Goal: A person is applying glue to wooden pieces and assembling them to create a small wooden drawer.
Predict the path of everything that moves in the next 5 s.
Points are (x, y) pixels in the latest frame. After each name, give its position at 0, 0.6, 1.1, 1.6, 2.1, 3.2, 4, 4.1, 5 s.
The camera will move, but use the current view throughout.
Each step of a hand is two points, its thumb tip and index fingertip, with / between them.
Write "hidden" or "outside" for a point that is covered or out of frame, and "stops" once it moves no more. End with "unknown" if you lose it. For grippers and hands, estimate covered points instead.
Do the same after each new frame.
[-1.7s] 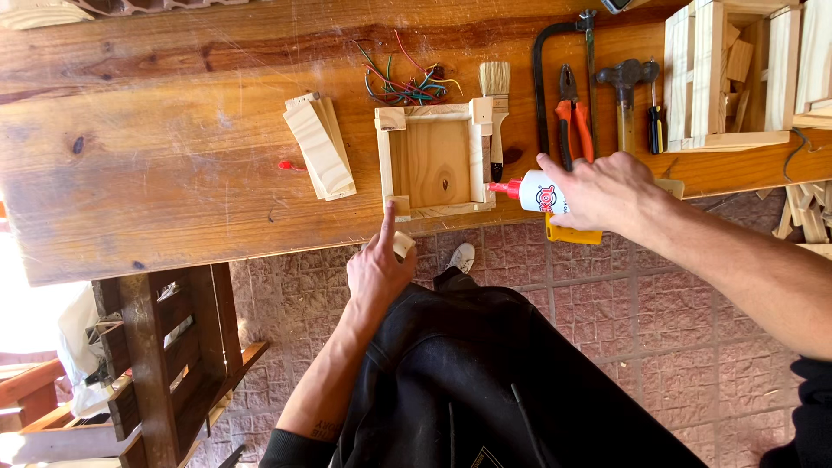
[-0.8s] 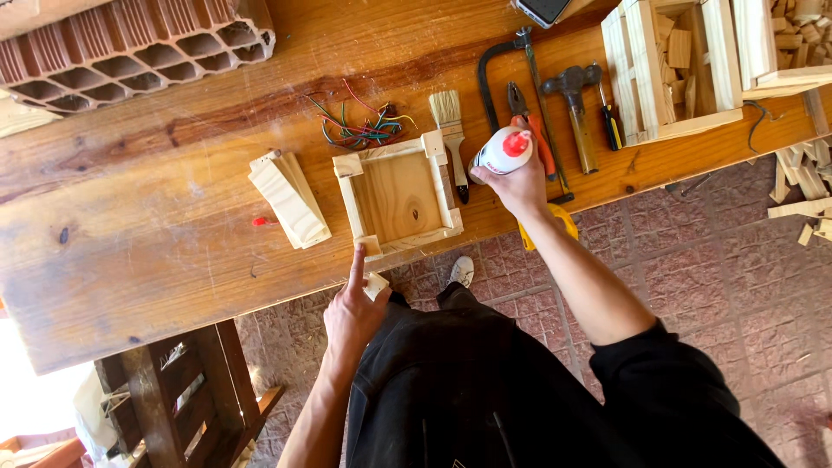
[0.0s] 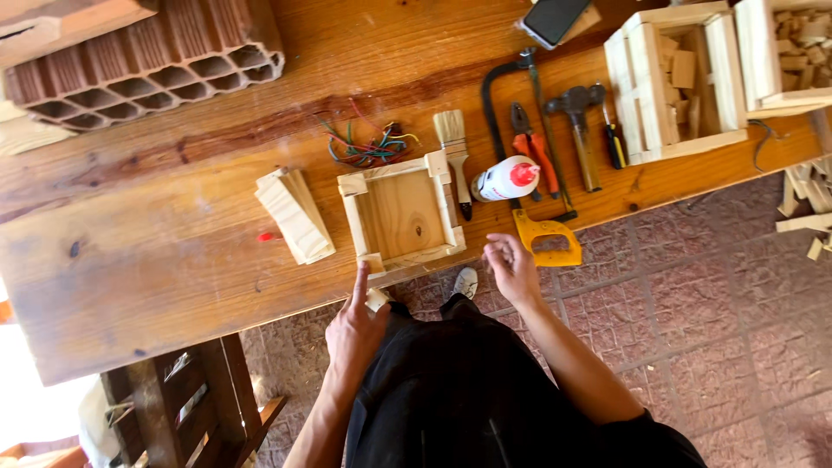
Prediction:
orange-handled pliers: (529, 144) (529, 140) (605, 167) (392, 239) (357, 216) (383, 208) (385, 212) (391, 216) (432, 221)
small square wooden block with a hole: (376, 299) (379, 298) (374, 300) (367, 297) (371, 296) (363, 296) (283, 273) stops
left hand: (389, 310)/(364, 261) (392, 307)/(361, 260) (385, 309)/(361, 260) (376, 314)/(361, 259) (376, 316)/(357, 262) (366, 316)/(350, 262) (370, 277)/(370, 257) (363, 270)/(358, 250) (412, 233)/(402, 228)
right hand: (488, 248)/(491, 235) (516, 172)/(549, 133) (581, 192)/(610, 156) (374, 271)/(411, 214) (350, 242)/(373, 195) (376, 235)/(399, 192) (379, 241)/(402, 201) (382, 242)/(405, 202) (416, 249)/(448, 208)

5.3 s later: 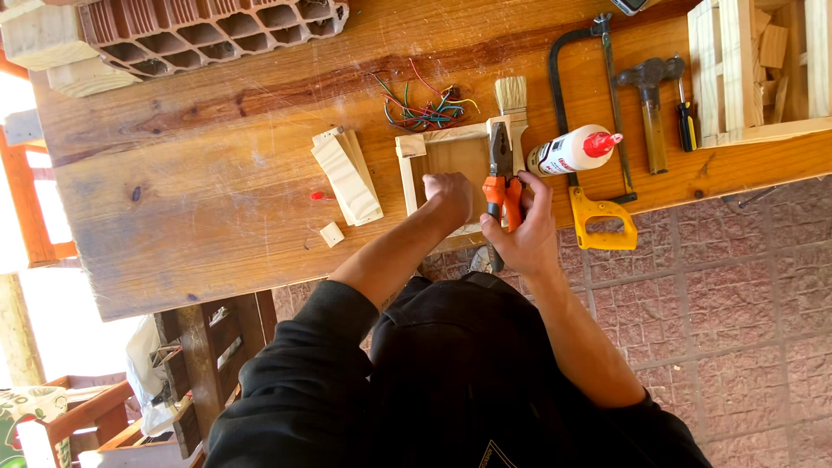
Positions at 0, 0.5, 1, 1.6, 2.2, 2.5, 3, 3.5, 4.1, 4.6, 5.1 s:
orange-handled pliers: (502, 189) (502, 185) (472, 194) (421, 173) (412, 176) (412, 175) (414, 173) stops
small square wooden block: hidden (430, 204) (421, 229) (410, 232) hidden hidden hidden hidden (420, 230) stops
left hand: (457, 206)/(454, 199) (428, 219)/(429, 199) (418, 241)/(411, 221) (413, 242)/(406, 220) (412, 242)/(402, 218) (412, 244)/(399, 213) (411, 249)/(393, 204) (412, 245)/(395, 205) (418, 243)/(401, 210) (411, 242)/(398, 208) (412, 245)/(395, 205)
right hand: (483, 219)/(520, 174) (485, 217)/(520, 169) (458, 222)/(486, 176) (409, 200)/(437, 160) (401, 198)/(430, 156) (401, 201)/(438, 159) (401, 200)/(436, 165) (407, 189)/(439, 157) (409, 191)/(434, 159) (407, 191)/(427, 170) (406, 193)/(430, 172)

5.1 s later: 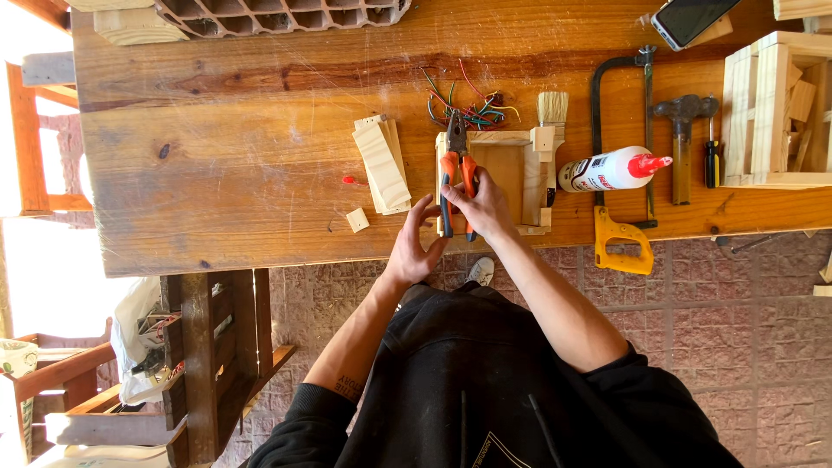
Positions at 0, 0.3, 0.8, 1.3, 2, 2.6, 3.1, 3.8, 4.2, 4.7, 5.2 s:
orange-handled pliers: (456, 165) (457, 165) (457, 165) (450, 165) (444, 162) (447, 170) (446, 170) (448, 166) (497, 165) (500, 200) (497, 196)
small square wooden block: (458, 224) (458, 224) (458, 224) (458, 224) (458, 224) (458, 224) (458, 224) (458, 224) (458, 224) (454, 223) (412, 205)
left hand: (443, 238)/(433, 196) (448, 244)/(427, 195) (452, 239)/(424, 192) (447, 237)/(417, 191) (450, 239)/(407, 189) (448, 238)/(406, 189) (449, 239)/(415, 192) (439, 248)/(421, 203) (430, 237)/(418, 210) (453, 241)/(452, 208) (400, 212)/(404, 202)
right hand: (443, 187)/(466, 171) (444, 185)/(466, 171) (458, 172)/(463, 175) (453, 176)/(459, 194) (445, 174)/(458, 182) (448, 181)/(460, 190) (444, 182)/(460, 191) (449, 178)/(456, 195) (505, 177)/(498, 193) (505, 214)/(519, 216) (599, 192)/(638, 192)

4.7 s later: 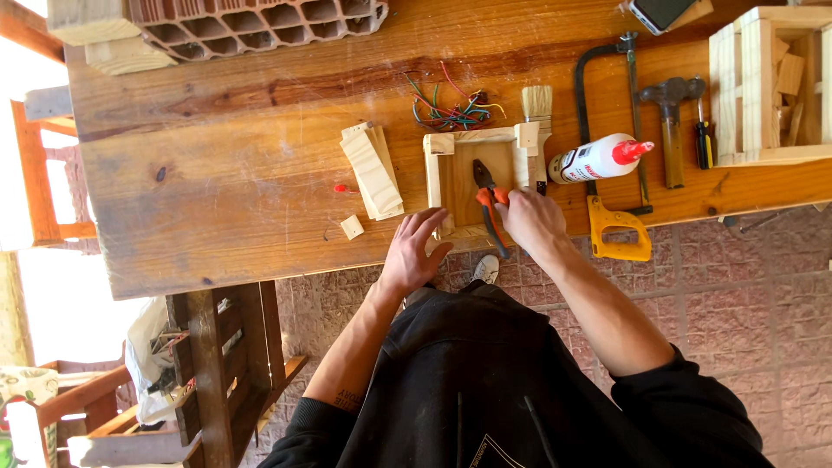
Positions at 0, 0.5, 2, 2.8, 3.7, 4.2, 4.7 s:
white glue bottle with red nozzle: (597, 160) (597, 160) (489, 219) stops
small square wooden block: (445, 224) (401, 210) (369, 258) stops
left hand: (446, 242)/(442, 209) (392, 217)/(396, 207) (362, 269)/(365, 262) stops
right hand: (497, 212)/(511, 212) (588, 182)/(627, 179) (498, 244)/(501, 199) (490, 245)/(500, 201) (492, 243)/(501, 197) (497, 248)/(505, 200) (492, 242)/(503, 199)

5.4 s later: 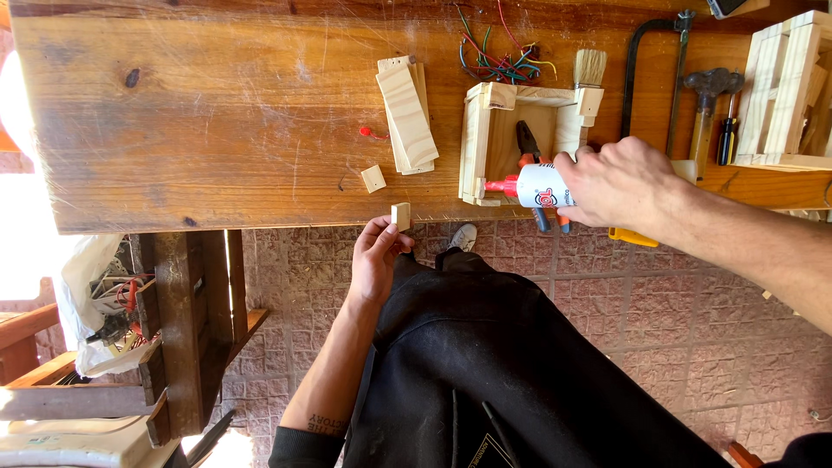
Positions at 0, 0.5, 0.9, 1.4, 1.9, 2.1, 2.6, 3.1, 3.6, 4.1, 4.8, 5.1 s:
white glue bottle with red nozzle: (563, 185) (561, 179) (559, 189) (567, 190) (607, 187) (654, 168) (664, 153) (659, 164) stops
small square wooden block: (400, 216) (401, 213) (402, 213) (411, 211) (467, 187) (495, 188) (497, 187) (498, 188) (495, 189) (504, 191) (488, 184) (503, 177)
left hand: (394, 226)/(398, 219) (395, 223)/(398, 217) (395, 223)/(398, 217) (403, 222)/(406, 216) (464, 203)/(455, 178) (488, 202)/(492, 181) (486, 203)/(493, 173) (490, 201)/(492, 174) (486, 203)/(487, 175) (492, 204)/(500, 172) (454, 190)/(446, 161) (451, 205)/(443, 180)
right hand: (565, 211)/(572, 162) (563, 205)/(568, 158) (557, 205)/(563, 159) (565, 212)/(576, 166) (575, 227)/(598, 172) (608, 193)/(640, 148) (633, 160)/(683, 134) (621, 172)/(664, 148) (641, 217)/(676, 188) (525, 202)/(517, 175) (497, 194)/(491, 186) (510, 194)/(506, 186)

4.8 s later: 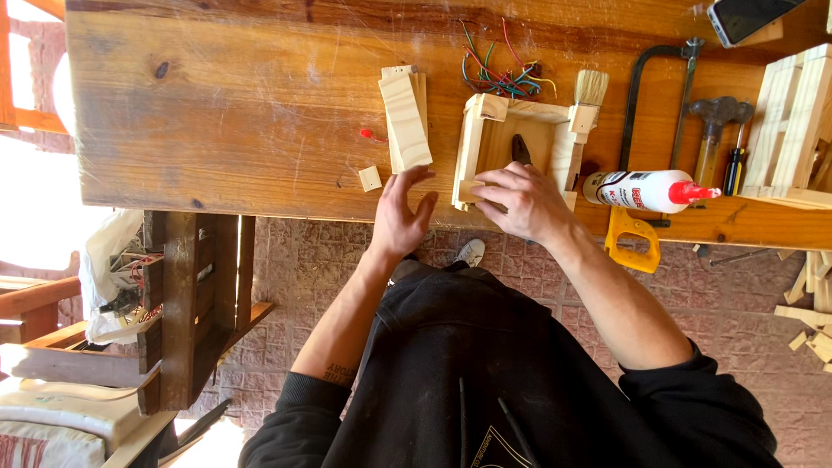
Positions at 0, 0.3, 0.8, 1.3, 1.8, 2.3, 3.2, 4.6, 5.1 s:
left hand: (434, 192)/(428, 164) (432, 208)/(425, 183) (432, 214)/(428, 190) (435, 212)/(435, 194) (462, 205)/(467, 183) (468, 193)/(465, 188) (470, 197)/(467, 187) (465, 197)/(470, 186) (467, 197)/(468, 195)
right hand: (481, 202)/(475, 194) (493, 203)/(490, 195) (486, 208)/(487, 203) (491, 203)/(488, 193) (485, 203)/(477, 196) (484, 203)/(477, 197) (484, 207)/(484, 205) (492, 118)/(487, 110) (515, 173)/(536, 160)

